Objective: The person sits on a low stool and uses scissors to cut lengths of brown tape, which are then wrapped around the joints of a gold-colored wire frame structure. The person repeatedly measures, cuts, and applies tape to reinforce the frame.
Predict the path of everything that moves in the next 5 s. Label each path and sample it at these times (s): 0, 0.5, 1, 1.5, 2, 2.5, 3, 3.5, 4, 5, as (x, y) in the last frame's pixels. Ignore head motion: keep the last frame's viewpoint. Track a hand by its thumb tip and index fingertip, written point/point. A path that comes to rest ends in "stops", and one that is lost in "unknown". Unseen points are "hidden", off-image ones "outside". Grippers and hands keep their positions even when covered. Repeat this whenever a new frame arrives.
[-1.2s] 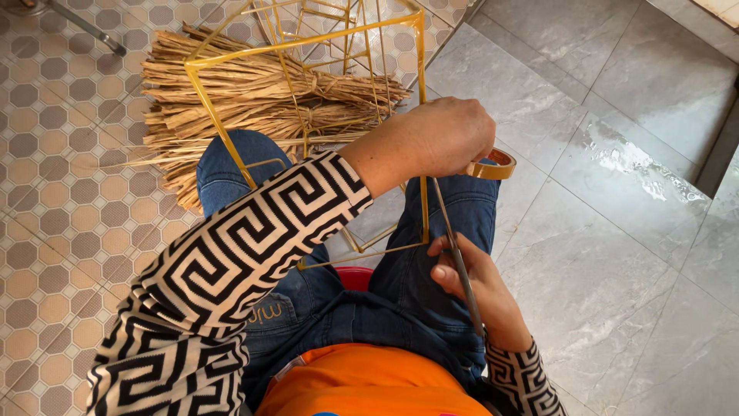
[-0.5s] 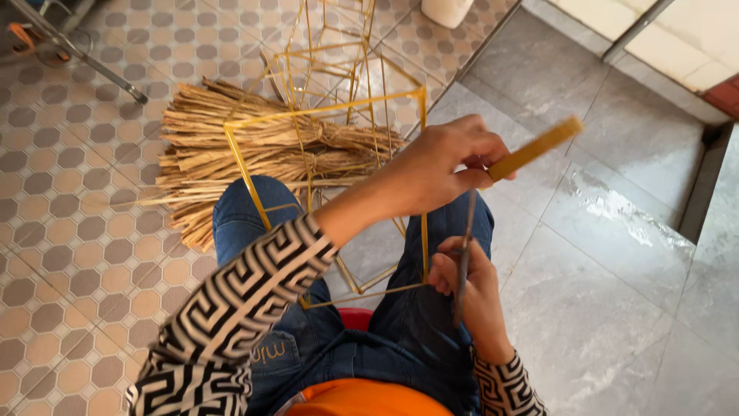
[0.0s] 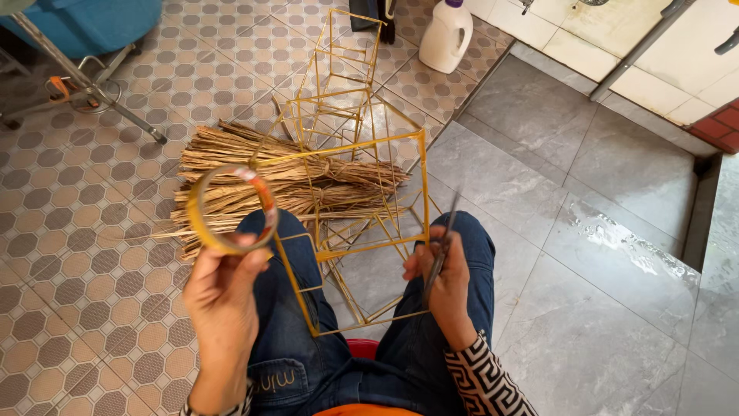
roll of brown tape: (233, 209) (254, 239) (254, 249) (263, 220) (192, 261) outside (387, 404) (399, 370) (476, 374) (510, 290)
large dark metal scissors: (440, 254) (456, 251) (509, 247) (500, 198) (541, 228) (502, 377) (510, 400) (501, 375) (594, 387) (591, 309)
gold wire box frame with taped edges: (352, 229) (353, 227) (371, 225) (373, 206) (366, 216) (366, 216) (366, 216) (373, 234) (380, 225) (380, 227)
left hand: (261, 256)/(248, 239) (266, 271)/(259, 256) (251, 286)/(245, 269) (267, 253)/(260, 234) (210, 310)/(199, 291) outside (292, 394)/(281, 372) (309, 339)/(298, 323) (317, 357)/(310, 321) (335, 354)/(349, 328)
right hand: (423, 250)/(426, 236) (428, 251)/(436, 223) (476, 255)/(467, 223) (476, 201)/(466, 174) (507, 223)/(514, 195) outside/(456, 336) outside/(461, 371) (445, 386)/(458, 343) (551, 411)/(537, 337) (535, 310)/(558, 275)

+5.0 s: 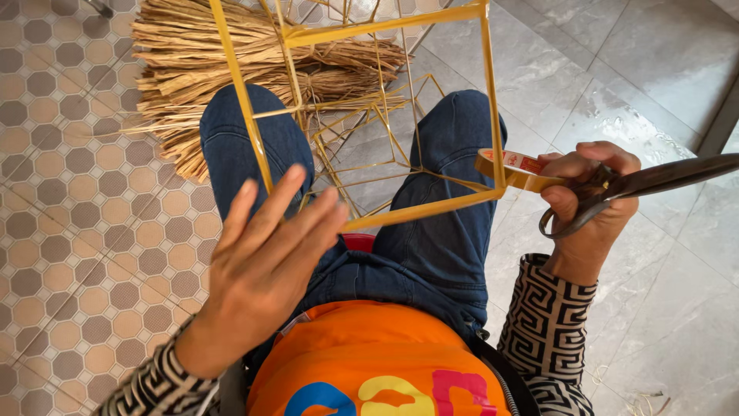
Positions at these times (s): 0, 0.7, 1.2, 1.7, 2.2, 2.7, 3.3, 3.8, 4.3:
roll of brown tape: (520, 172) (510, 172) (532, 170) (561, 182) (548, 164) (555, 169) (598, 127) outside (190, 124)
large dark metal scissors: (612, 188) (602, 179) (609, 174) (640, 190) (664, 195) (493, 263) (500, 237) (531, 198) (482, 165)
gold wire box frame with taped edges: (369, 87) (363, 69) (368, 46) (352, 52) (352, 52) (352, 52) (352, 52) (383, 73) (369, 57)
left hand: (320, 238)/(334, 210) (411, 240)/(440, 186) (483, 189)/(481, 186) (509, 201)/(523, 174) (515, 166)/(527, 154) (509, 184)/(529, 168) (561, 139)/(577, 120) (360, 61)/(342, 38) (211, 179)/(201, 162)
right hand: (546, 192)/(580, 153) (542, 185)/(568, 147) (550, 178)/(581, 140) (563, 190)/(606, 153) (572, 195)/(643, 163) (460, 291)/(465, 256) (470, 244)/(467, 224) (480, 181)/(500, 170) (442, 168)/(453, 151)

